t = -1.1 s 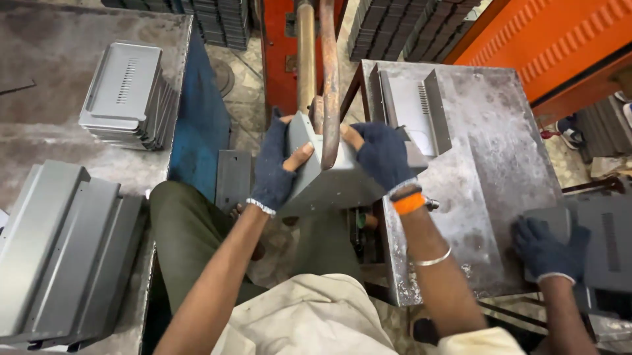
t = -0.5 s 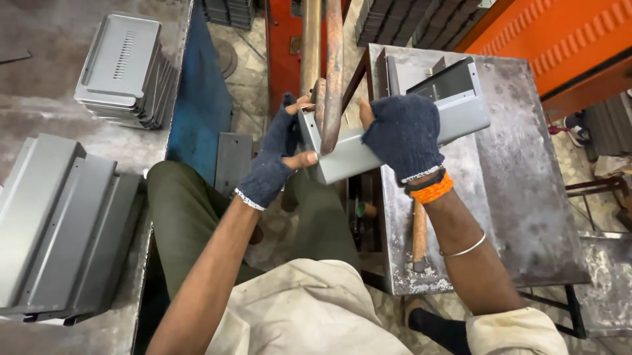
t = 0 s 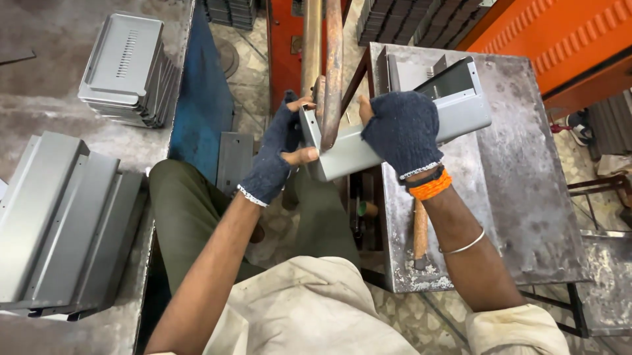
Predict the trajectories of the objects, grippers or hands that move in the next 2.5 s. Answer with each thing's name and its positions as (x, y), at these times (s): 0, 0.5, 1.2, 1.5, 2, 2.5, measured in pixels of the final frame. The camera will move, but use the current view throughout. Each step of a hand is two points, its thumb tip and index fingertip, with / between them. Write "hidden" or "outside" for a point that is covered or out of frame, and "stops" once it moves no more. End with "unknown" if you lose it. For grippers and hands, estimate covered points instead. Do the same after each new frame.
grey sheet-metal enclosure with vent slots: (393, 126) (396, 126) (390, 132) (391, 146) (326, 189) (263, 147)
left hand: (325, 156)/(312, 105) (323, 152)/(311, 101) (304, 138)/(316, 105) (239, 120)/(305, 105) (253, 174)/(276, 168) (309, 136)/(294, 145)
right hand: (362, 109)/(370, 118) (366, 112)/(371, 112) (362, 109)/(375, 117) (356, 118)/(366, 138) (380, 179)/(369, 186) (367, 189)/(379, 149)

